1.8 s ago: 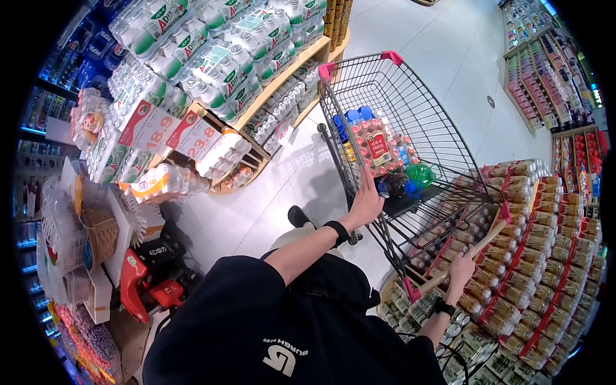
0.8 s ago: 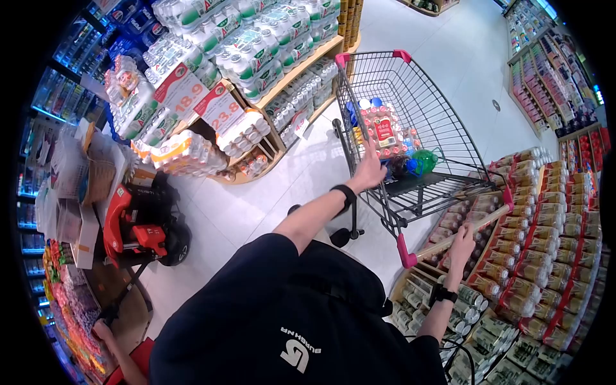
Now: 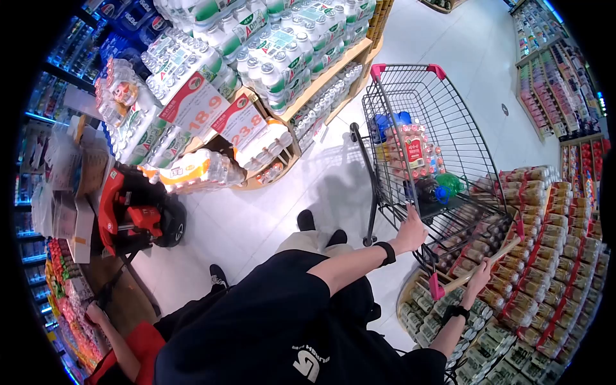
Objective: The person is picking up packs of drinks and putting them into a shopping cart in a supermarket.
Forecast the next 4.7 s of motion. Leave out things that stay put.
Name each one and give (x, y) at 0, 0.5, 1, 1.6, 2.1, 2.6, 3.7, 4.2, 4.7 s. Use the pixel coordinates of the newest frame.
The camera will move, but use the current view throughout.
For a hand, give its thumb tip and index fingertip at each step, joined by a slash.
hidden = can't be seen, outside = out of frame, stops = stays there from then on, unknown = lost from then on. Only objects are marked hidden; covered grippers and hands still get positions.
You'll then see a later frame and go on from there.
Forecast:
wire shopping cart with pink corners: (433, 171) (428, 180) (427, 167) (434, 154) (431, 145) (421, 131) (407, 93) (390, 66) (400, 72)
left hand: (422, 232)/(408, 206) (405, 231)/(394, 204) (400, 215)/(390, 191) (414, 178)/(412, 171) (385, 166)/(363, 166) (370, 146)/(355, 144) (360, 109)/(357, 110) (305, 80)/(310, 78) (299, 77)/(304, 70)
right hand: (484, 263)/(481, 260) (469, 276)/(466, 274) (461, 268)/(458, 267) (434, 231)/(431, 235) (451, 194)/(449, 201) (428, 177)/(428, 187) outside outside outside

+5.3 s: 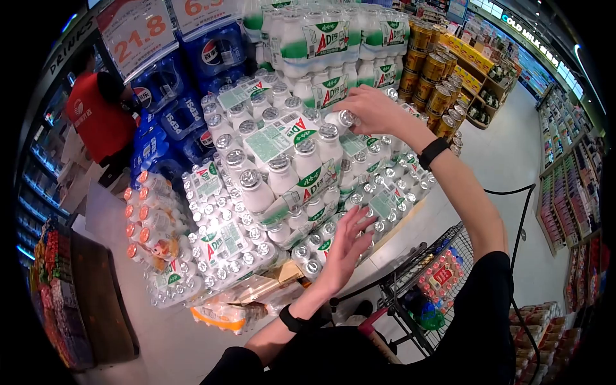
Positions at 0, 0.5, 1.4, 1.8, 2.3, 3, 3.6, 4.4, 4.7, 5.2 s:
four-pack of white AD calcium milk bottles: (358, 116) (373, 136) (377, 132) (409, 210) (369, 297) (333, 335) (350, 294) (335, 300) (352, 301) (354, 303)
left hand: (369, 235)/(361, 205) (354, 135)/(356, 137) (376, 140)/(355, 140) (414, 229)/(385, 198) (333, 273)/(343, 271) (299, 294)/(318, 295) (282, 292)/(322, 290) (320, 329)/(308, 300) (349, 348)/(320, 293) (358, 342)/(328, 296)
right hand: (356, 128)/(337, 111) (369, 145)/(355, 129) (407, 119)/(408, 127) (440, 186)/(419, 188) (410, 292)/(419, 254) (372, 330)/(358, 331) (375, 296)/(381, 270) (371, 274)/(362, 269) (363, 274)/(333, 287) (360, 272)/(330, 288)

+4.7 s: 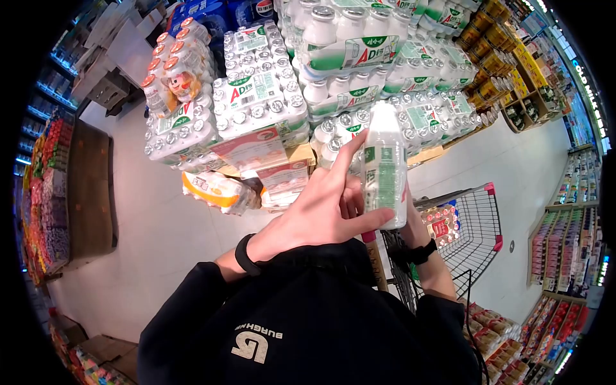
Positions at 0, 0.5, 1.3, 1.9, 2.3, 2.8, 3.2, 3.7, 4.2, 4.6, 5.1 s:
four-pack of white AD calcium milk bottles: (385, 168) (386, 173) (353, 168) (320, 179) (324, 181) (307, 181) (304, 177) (307, 185) (300, 196) (310, 222) (357, 303)
left hand: (376, 215)/(362, 135) (391, 206)/(371, 140) (320, 144)/(327, 149) (296, 174)/(326, 180) (331, 162)/(359, 167) (290, 169)/(317, 170) (291, 167)/(319, 168) (290, 171)/(319, 172) (301, 178)/(330, 180) (315, 197)/(344, 199) (376, 270)/(397, 270)
right hand: (395, 156)/(359, 161) (391, 156)/(353, 164) (393, 191)/(398, 152) (307, 212)/(356, 164) (285, 218)/(285, 169) (306, 223)/(318, 169) (314, 219)/(333, 164) (288, 229)/(293, 171) (278, 233)/(261, 201) (289, 255)/(272, 236) (333, 331)/(330, 325)

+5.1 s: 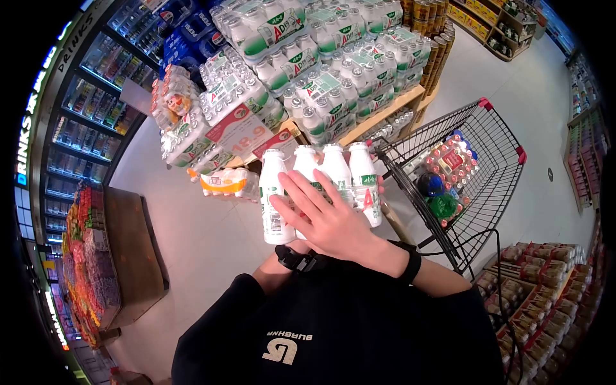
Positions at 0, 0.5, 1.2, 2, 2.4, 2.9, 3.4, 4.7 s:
four-pack of white AD calcium milk bottles: (320, 191) (308, 287) (265, 353) (351, 367) (436, 348) (499, 321) (534, 273) (495, 154)
left hand: (335, 161)/(365, 162) (300, 262)/(329, 254) (260, 338)/(285, 332) (316, 345)/(325, 328) (401, 344)/(402, 328) (487, 321)/(482, 306) (533, 281)/(525, 255) (494, 169)/(484, 157)
right hand: (300, 222)/(278, 195) (299, 320)/(272, 307) (268, 384)/(250, 383) outside/(376, 378) (460, 376)/(471, 325) (519, 319)/(511, 301) (549, 273)/(539, 259) (506, 152)/(497, 145)

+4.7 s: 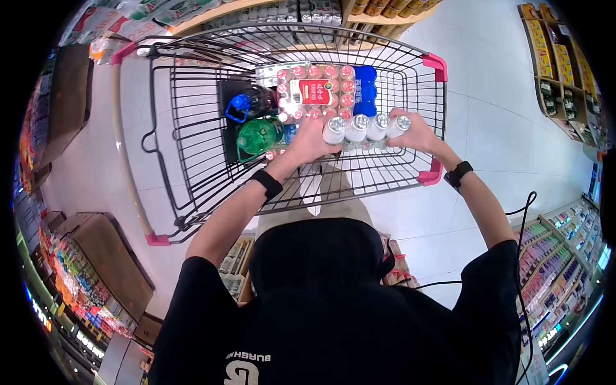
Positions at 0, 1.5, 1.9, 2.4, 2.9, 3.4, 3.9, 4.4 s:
four-pack of white AD calcium milk bottles: (367, 130) (356, 144) (353, 143) stops
left hand: (340, 147)/(340, 118) (339, 148)/(346, 137) (332, 145)/(337, 135) (318, 146)/(319, 143) (312, 154)/(313, 152) (314, 155)/(310, 148) (315, 154)/(314, 152) (323, 149)/(324, 137)
right hand: (391, 144)/(387, 123) (369, 139)/(375, 151) (360, 131)/(358, 140) (361, 130)/(360, 135) stops

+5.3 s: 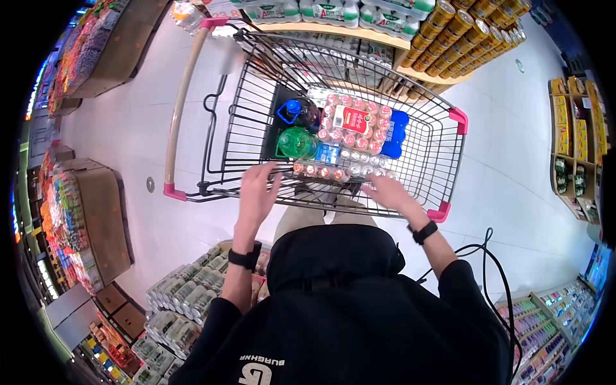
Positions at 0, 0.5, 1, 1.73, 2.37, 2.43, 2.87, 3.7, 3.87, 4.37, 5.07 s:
wire shopping cart with pink corners: (332, 130) (290, 134) (265, 129) (184, 131) (178, 125) (178, 125) (178, 125) (178, 125) (178, 125) (196, 118) (226, 98)
left hand: (279, 176)/(274, 165) (173, 188)/(161, 173) (172, 184)/(165, 165) (139, 198)/(145, 186) unknown
right hand: (363, 189)/(370, 181) (291, 212)/(301, 205) (280, 203)/(283, 196) (186, 32)/(204, 26) unknown

